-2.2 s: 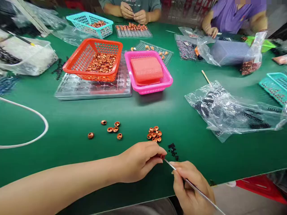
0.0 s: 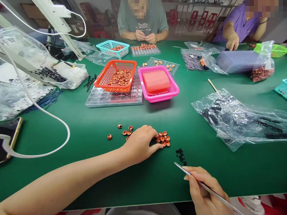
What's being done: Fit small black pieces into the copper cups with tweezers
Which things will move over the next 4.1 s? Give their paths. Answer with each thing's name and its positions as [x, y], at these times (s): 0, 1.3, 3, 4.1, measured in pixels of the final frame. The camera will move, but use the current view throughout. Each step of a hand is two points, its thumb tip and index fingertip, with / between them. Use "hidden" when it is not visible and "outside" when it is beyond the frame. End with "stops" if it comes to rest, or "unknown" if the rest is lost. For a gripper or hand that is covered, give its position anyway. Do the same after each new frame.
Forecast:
metal tweezers: [207, 188] [214, 169] hidden [206, 191]
copper cup: [158, 140] [173, 156] stops
left hand: [130, 145]/[124, 139] [140, 159]/[143, 160] stops
right hand: [160, 177]/[160, 178] [162, 161]/[161, 160] unknown

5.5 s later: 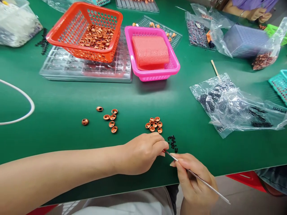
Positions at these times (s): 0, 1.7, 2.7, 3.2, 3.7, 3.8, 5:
metal tweezers: [197, 177] [206, 184] [198, 188] [203, 190] [229, 214] [225, 213] [181, 200]
copper cup: [164, 151] [169, 151] [167, 152] [169, 153] [173, 159] [173, 161] [170, 170]
left hand: [132, 150]/[134, 153] [135, 152]/[140, 149] [135, 151]/[138, 151] [136, 152]/[140, 149] [137, 159]/[143, 157] [137, 161]/[143, 159] [134, 167]/[141, 170]
right hand: [146, 166]/[147, 163] [152, 165]/[155, 166] [146, 167]/[148, 166] [150, 169]/[155, 169] [159, 179]/[152, 168] [155, 177]/[149, 168] [144, 186]/[132, 171]

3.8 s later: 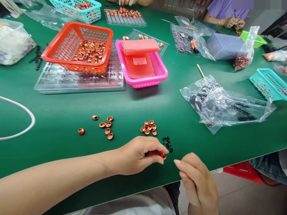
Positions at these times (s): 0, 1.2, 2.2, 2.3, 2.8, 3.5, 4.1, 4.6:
metal tweezers: [206, 194] [172, 190] [170, 184] [169, 184] [169, 181] [180, 186] [168, 176] [165, 174]
copper cup: [163, 156] [161, 164] [161, 160] [160, 160] [160, 160] [161, 157] [160, 156] [162, 159]
left hand: [132, 160]/[137, 157] [129, 166]/[136, 168] [127, 162]/[134, 166] [126, 162]/[134, 167] [126, 161]/[133, 166] [129, 159]/[134, 160] [127, 160]/[134, 162] [127, 161]/[132, 164]
right hand: [149, 173]/[142, 164] [140, 183]/[128, 170] [136, 177]/[127, 167] [135, 176]/[127, 167] [133, 171]/[129, 173] [140, 167]/[137, 163] [135, 170]/[127, 163] [133, 166]/[129, 168]

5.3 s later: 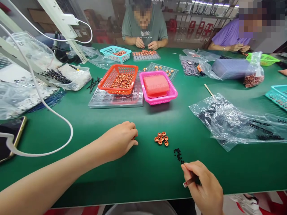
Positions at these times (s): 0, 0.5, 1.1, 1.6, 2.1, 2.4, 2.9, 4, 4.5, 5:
metal tweezers: [191, 180] [186, 181] [236, 177] [232, 179] [217, 174] [215, 174] [213, 178] [214, 181] [214, 182] [212, 188]
copper cup: hidden hidden [165, 155] [173, 157] [171, 151] [171, 151] [171, 153] stops
left hand: [103, 140]/[101, 142] [119, 142]/[118, 136] [131, 152]/[135, 152] [140, 157]/[142, 157] [140, 153]/[143, 153] [140, 153]/[142, 154] [140, 153]/[142, 154] [140, 155]/[142, 154] [140, 155]/[142, 154] [140, 156]/[144, 156]
right hand: [152, 169]/[152, 168] [151, 169]/[150, 168] [193, 170]/[179, 161] [179, 170]/[171, 164] [166, 165]/[165, 159] [165, 165]/[163, 161] [162, 167]/[159, 162] [162, 169]/[160, 163] [161, 168]/[160, 163] [160, 174]/[159, 169]

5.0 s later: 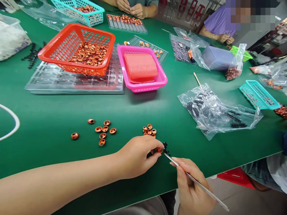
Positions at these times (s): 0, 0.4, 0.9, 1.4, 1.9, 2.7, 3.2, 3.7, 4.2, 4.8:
metal tweezers: [196, 182] [188, 179] [186, 179] [185, 183] [186, 184] [186, 183] [185, 183] [186, 185] [199, 205] [175, 195]
copper cup: [160, 149] [159, 150] [158, 151] [158, 152] [159, 152] [159, 152] [158, 152] [159, 152] [165, 164] [164, 169]
left hand: [126, 152]/[130, 152] [126, 153]/[133, 151] [126, 153]/[133, 152] [127, 153]/[133, 151] [128, 153]/[133, 151] [128, 154]/[133, 151] [128, 153]/[132, 151] [129, 153]/[132, 151] [132, 167]/[138, 166] [133, 170]/[137, 171]
right hand: [146, 169]/[147, 166] [142, 169]/[143, 164] [140, 169]/[140, 163] [138, 169]/[139, 164] [139, 170]/[142, 165] [140, 170]/[141, 165] [139, 169]/[140, 164] [140, 170]/[141, 166] [152, 179]/[146, 169] [137, 182]/[130, 173]

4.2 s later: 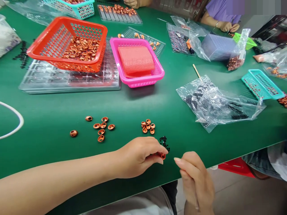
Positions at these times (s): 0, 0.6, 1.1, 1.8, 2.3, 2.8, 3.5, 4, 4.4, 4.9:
metal tweezers: [196, 192] [173, 184] [173, 187] [172, 182] [187, 194] [173, 184] [172, 181] [174, 183] [180, 168] [179, 169]
copper cup: [163, 156] [162, 160] [162, 162] [163, 160] [164, 160] [163, 162] [160, 159] [161, 158] [121, 135] hidden
left hand: [131, 159]/[136, 158] [132, 163]/[136, 163] [130, 163]/[136, 166] [129, 162]/[135, 164] [132, 164]/[135, 162] [131, 164]/[136, 164] [130, 162]/[135, 164] [127, 161]/[131, 161] [78, 140]/[88, 141] [102, 135]/[107, 132]
right hand: [151, 170]/[144, 161] [137, 174]/[129, 165] [137, 178]/[129, 168] [135, 171]/[128, 166] [140, 168]/[138, 164] [136, 174]/[129, 165] [135, 174]/[128, 167] [136, 164]/[132, 164] [144, 155]/[142, 152] [144, 155]/[143, 152]

